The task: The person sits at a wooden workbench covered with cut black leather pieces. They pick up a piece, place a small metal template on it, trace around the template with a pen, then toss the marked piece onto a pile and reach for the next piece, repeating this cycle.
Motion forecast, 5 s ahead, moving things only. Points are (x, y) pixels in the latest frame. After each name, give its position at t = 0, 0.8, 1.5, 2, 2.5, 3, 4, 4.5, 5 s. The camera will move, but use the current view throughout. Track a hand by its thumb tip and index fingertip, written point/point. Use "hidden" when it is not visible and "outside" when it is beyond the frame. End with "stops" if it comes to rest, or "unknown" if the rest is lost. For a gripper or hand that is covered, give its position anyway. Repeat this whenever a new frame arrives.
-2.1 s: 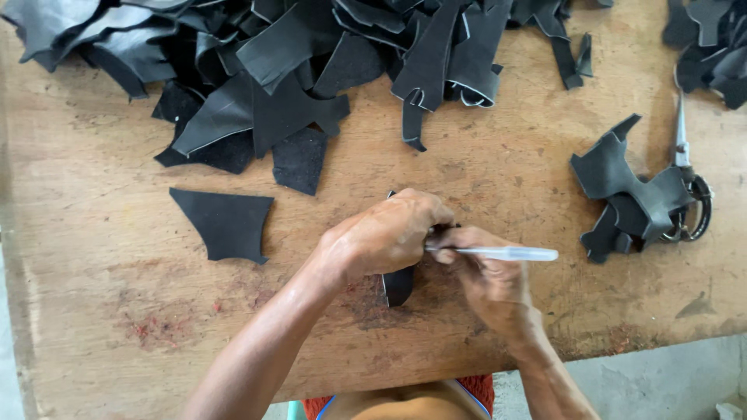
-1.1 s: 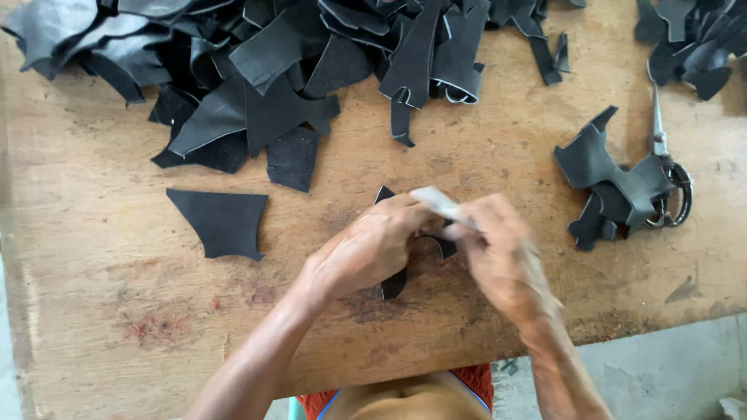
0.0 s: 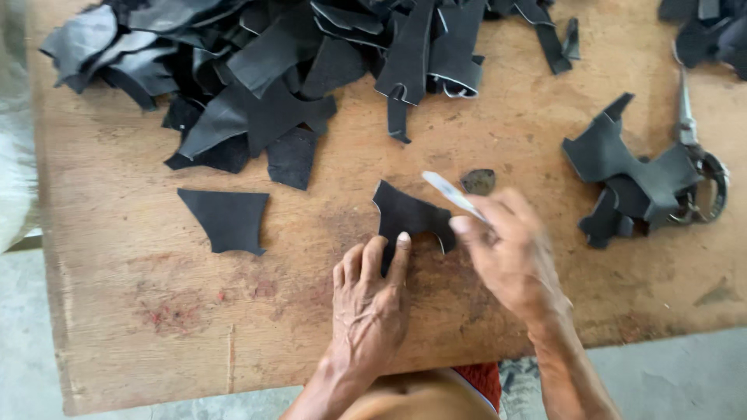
white translucent pen: (456, 197) (494, 161) (486, 166) (450, 184) (525, 150) (498, 171) (562, 163) (482, 193) (472, 212)
small metal template: (479, 182) (479, 182) (479, 182) (479, 182) (479, 182) (479, 182) (520, 193) (437, 220) (441, 225)
black leather piece with curved notch: (406, 217) (480, 229) (443, 218) (436, 231) (412, 223) (416, 216) (412, 218) (406, 221) (405, 229)
left hand: (394, 289)/(403, 236) (450, 254)/(466, 207) (416, 229)/(427, 205) (420, 247)/(434, 218) (384, 234)/(390, 199) (376, 232)/(378, 186) (375, 237)/(381, 187) (375, 237)/(381, 186) (372, 241)/(384, 193)
right hand: (458, 223)/(468, 206) (503, 223)/(489, 206) (475, 231)/(487, 182) (447, 214)/(462, 190) (496, 173)/(531, 151) (486, 194)/(506, 190) (535, 204)/(528, 187) (473, 226)/(482, 225) (463, 238)/(477, 239)

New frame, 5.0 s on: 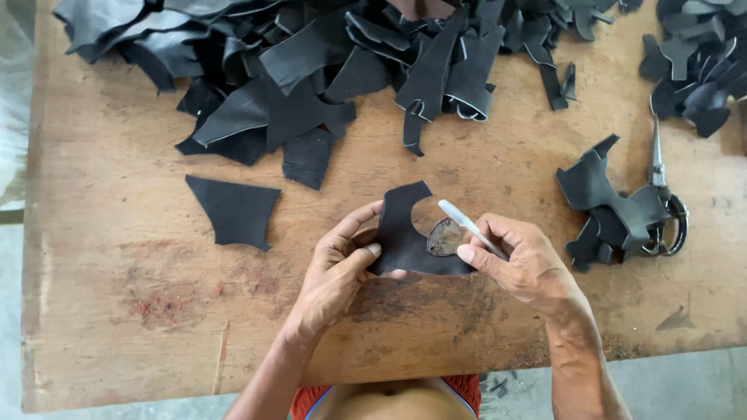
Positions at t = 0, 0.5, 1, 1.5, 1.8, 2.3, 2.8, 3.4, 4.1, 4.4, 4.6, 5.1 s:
white translucent pen: (470, 229) (479, 226) (508, 209) (448, 217) (465, 216) (479, 230) (481, 227) (488, 225) (497, 223) (505, 220) (517, 219) (511, 225)
small metal template: (445, 238) (440, 258) (468, 222) (432, 237) (436, 234) (442, 232) (441, 231) (446, 230) (451, 227) (456, 226) (466, 224) (460, 228)
black leather piece with curved notch: (405, 239) (405, 242) (376, 235) (586, 250) (628, 188) stops
long tapered black leather piece: (428, 73) (428, 73) (428, 73) (428, 73) (428, 73) (442, 61) (455, 146) (479, 50) stops
small pointed black leather piece: (358, 76) (358, 76) (358, 76) (358, 76) (358, 76) (358, 76) (358, 76) (359, 68) (381, 153) (404, 167) (407, 212) (409, 221)
left hand: (375, 248)/(390, 202) (380, 247)/(397, 206) (347, 245)/(360, 193) (547, 239)/(593, 204) (584, 239)/(612, 182) (417, 110)/(409, 101) (430, 158)/(444, 150) (354, 93)/(335, 49) (383, 166)/(331, 114) (389, 162)/(381, 134) (408, 184)/(430, 163) (404, 224)/(401, 207)
right hand: (461, 253)/(473, 255) (458, 272)/(481, 275) (472, 243)/(486, 247) (437, 277)/(446, 263) (442, 268)/(453, 246) (451, 247)/(458, 237) (453, 247)/(461, 239) (460, 244)/(467, 237) (466, 241)/(472, 233) (471, 238)/(478, 230) (480, 236)/(486, 230) (474, 242)/(482, 235)

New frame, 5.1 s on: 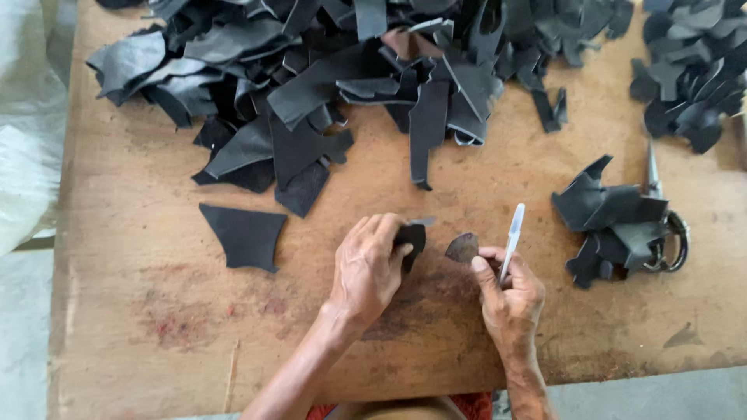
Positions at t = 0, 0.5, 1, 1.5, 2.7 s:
white translucent pen: (511, 244) (506, 246) (514, 238) (435, 225) (531, 238)
small metal template: (462, 247) (459, 251) (454, 252) (409, 261) (465, 255)
small pointed black leather piece: (411, 243) (404, 257) (397, 261) (384, 258) (415, 274)
left hand: (407, 245)/(404, 229) (390, 238)/(401, 225) (380, 262)/(360, 226) (361, 255)/(355, 235) (380, 251)/(372, 256)
right hand: (476, 261)/(484, 254) (474, 262)/(479, 255) (479, 267)/(479, 257) (424, 261)/(434, 247) (483, 267)/(490, 262)

